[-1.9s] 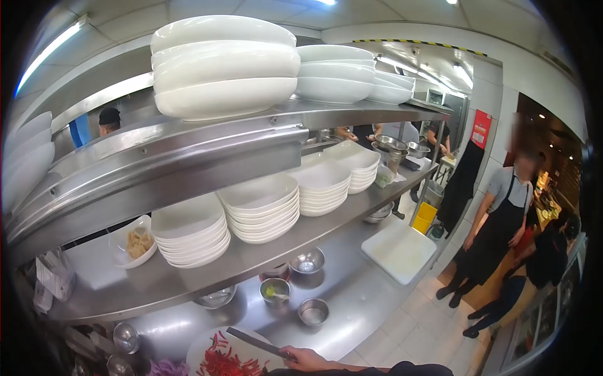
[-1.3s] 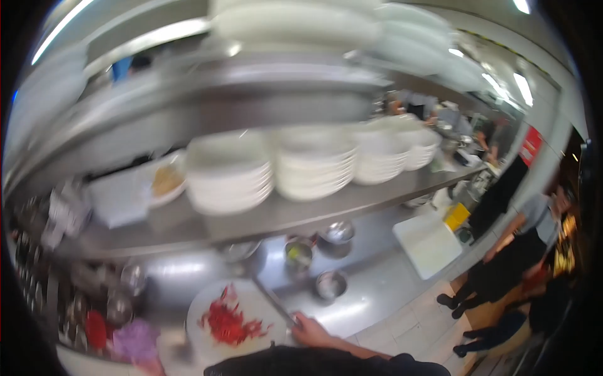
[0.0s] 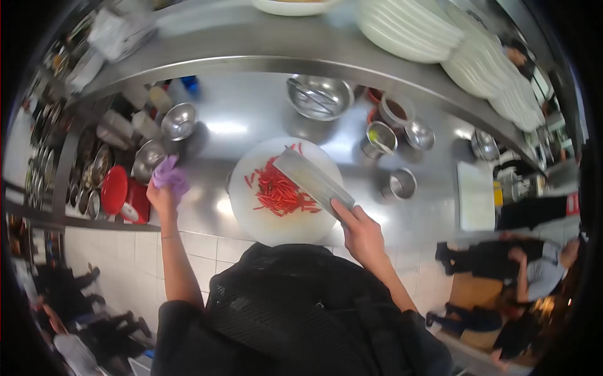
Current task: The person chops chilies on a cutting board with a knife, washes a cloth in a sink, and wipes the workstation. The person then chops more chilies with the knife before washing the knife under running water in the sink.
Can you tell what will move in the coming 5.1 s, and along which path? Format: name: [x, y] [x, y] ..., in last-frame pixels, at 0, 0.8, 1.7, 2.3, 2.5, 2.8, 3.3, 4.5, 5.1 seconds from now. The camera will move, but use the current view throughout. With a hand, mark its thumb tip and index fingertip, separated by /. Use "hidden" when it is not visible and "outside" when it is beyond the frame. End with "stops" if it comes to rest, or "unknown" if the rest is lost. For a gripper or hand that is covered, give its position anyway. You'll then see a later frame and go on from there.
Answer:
steel cleaver: [311, 179] [342, 208] [327, 191] [336, 194] [334, 200] [334, 200] [343, 205] [331, 205] [332, 204]
purple cloth: [171, 177] [182, 193] stops
small bunch of red chilies: [305, 203] [313, 194] [327, 200] [316, 205] [319, 202] stops
left hand: [175, 181]/[169, 164] [327, 202]/[327, 200] [321, 201]/[319, 199] [309, 179]/[314, 176] [310, 193]/[317, 189] [309, 195]/[315, 192] [323, 193]/[325, 191] [316, 200]/[318, 197] [316, 208]/[320, 201]
right hand: [347, 225]/[336, 202] [346, 237]/[350, 228] [338, 234]/[339, 223] [342, 227]/[346, 218] [341, 233]/[344, 223] [340, 234]/[343, 225] [346, 238]/[351, 228] [337, 240]/[341, 229] [341, 238]/[343, 227]

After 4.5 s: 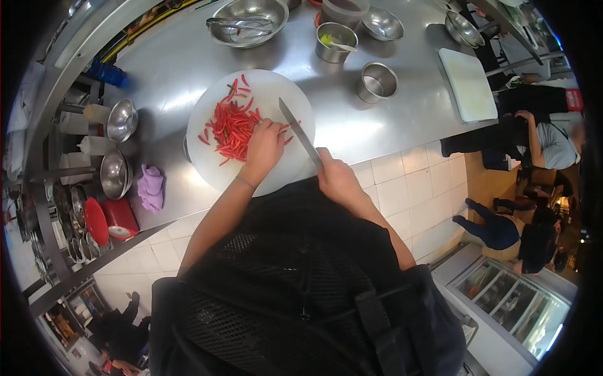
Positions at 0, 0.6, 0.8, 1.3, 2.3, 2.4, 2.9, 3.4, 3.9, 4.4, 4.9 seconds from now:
steel cleaver: [299, 130] [300, 128] [296, 130] [288, 125] [279, 125] [278, 124] [279, 119] [278, 120] [279, 116] [275, 105] [280, 83]
small bunch of red chilies: [285, 134] [287, 134] [288, 133] [287, 130] [281, 130] [280, 131] [279, 129] [278, 126] [276, 127] [258, 149] [258, 149]
left hand: [281, 130]/[283, 126] [286, 139]/[286, 129] [285, 136]/[286, 130] [285, 133]/[285, 128] [280, 132]/[281, 130] [278, 131]/[280, 130] [277, 129]/[278, 128] [275, 126]/[276, 125] [273, 126]/[276, 124] [186, 166]/[183, 161] [189, 172]/[184, 167]
right hand: [321, 167]/[321, 153] [324, 164]/[322, 150] [325, 167]/[322, 152] [322, 162]/[319, 150] [314, 159]/[310, 146] [311, 159]/[308, 147] [303, 147]/[305, 137] [307, 156]/[305, 146] [301, 147]/[303, 138] [305, 144]/[297, 119] [327, 103]/[310, 88]

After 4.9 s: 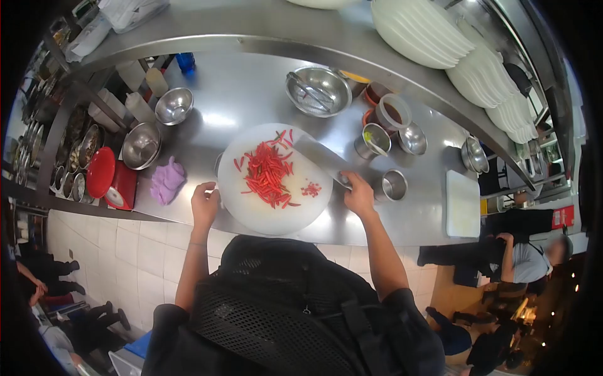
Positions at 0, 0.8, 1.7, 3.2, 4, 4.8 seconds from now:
steel cleaver: [320, 157] [309, 164] [315, 167] stops
white paper towel: hidden hidden hidden [546, 129] [391, 242] [353, 225]
left hand: [215, 189]/[213, 182] [203, 187]/[201, 179] [204, 197]/[199, 189] [281, 174]/[283, 167] [380, 228]/[378, 219] [346, 210]/[343, 211]
right hand: [351, 189]/[344, 172] [346, 180]/[343, 168] [503, 58]/[504, 47] [563, 152]/[565, 140] [410, 234]/[412, 227] [375, 212]/[373, 207]

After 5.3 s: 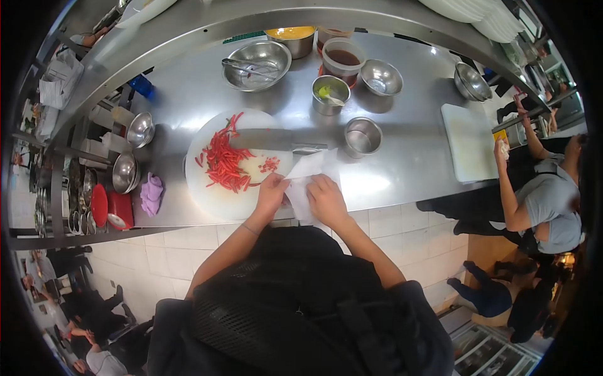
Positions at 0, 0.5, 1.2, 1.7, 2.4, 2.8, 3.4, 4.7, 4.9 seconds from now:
purple cloth: [152, 194] [152, 194] [152, 194] [152, 194] [152, 194] [152, 194] [152, 194] [349, 341] [359, 364]
round white cutting board: [238, 164] [242, 163] [207, 166] [195, 164] [195, 164] [195, 164] [195, 164] hidden hidden
white paper towel: [313, 182] [308, 189] [300, 188] [287, 178] [307, 169] [314, 174] [306, 176] hidden hidden
left hand: [289, 178]/[288, 180] [179, 173]/[178, 171] [153, 166]/[153, 163] [279, 189]/[279, 170] [284, 196]/[281, 169] [282, 175]/[279, 160] [230, 172]/[227, 160] [352, 336]/[357, 334] [333, 333]/[331, 330]
right hand: [314, 193]/[313, 187] [313, 197]/[310, 189] [292, 195]/[305, 174] [300, 176]/[309, 158] [304, 186]/[307, 163] [312, 193]/[320, 168] [334, 183]/[341, 166] outside outside

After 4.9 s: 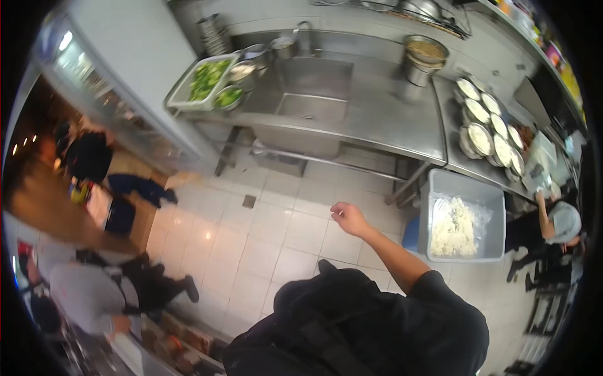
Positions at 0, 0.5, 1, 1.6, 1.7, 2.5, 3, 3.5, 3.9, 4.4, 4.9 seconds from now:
purple cloth: [224, 285] [228, 175] [287, 71] [305, 68] [305, 69] [300, 71] [296, 63] [294, 64] [290, 76] [299, 72] [299, 73]
left hand: [253, 311]/[257, 308] [224, 172]/[230, 164] [280, 69]/[281, 70] [301, 57]/[301, 56] [303, 55]/[304, 55] [294, 61]/[299, 62] [292, 65]/[297, 65] [290, 62]/[296, 61] [294, 66]/[301, 68] [287, 61]/[297, 66] [293, 59]/[297, 60]
right hand: [333, 215]/[332, 210] [376, 135]/[381, 132] [315, 52]/[320, 53] [311, 61]/[310, 69] [308, 60]/[305, 68] [301, 60]/[301, 65] [289, 50]/[290, 56] [290, 49]/[289, 51] [289, 57]/[295, 62] [293, 59]/[298, 64] [308, 67]/[307, 72]

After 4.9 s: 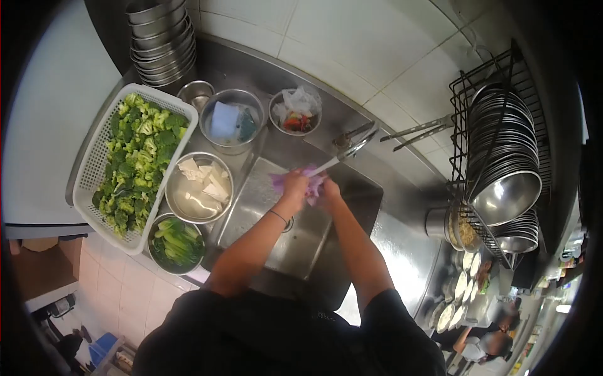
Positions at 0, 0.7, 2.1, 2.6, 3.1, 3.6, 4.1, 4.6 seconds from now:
purple cloth: [303, 184] [303, 171] hidden [281, 240] [275, 253] [277, 353] outside outside
left hand: [307, 172]/[311, 166] [305, 183]/[301, 161] [289, 241]/[292, 232] [276, 256]/[274, 254] [274, 264]/[275, 256] [312, 301]/[316, 295] outside outside
right hand: [318, 168]/[312, 170] [310, 159]/[310, 153] [289, 247]/[291, 244] [321, 185]/[322, 184] [304, 228]/[307, 223] outside outside outside

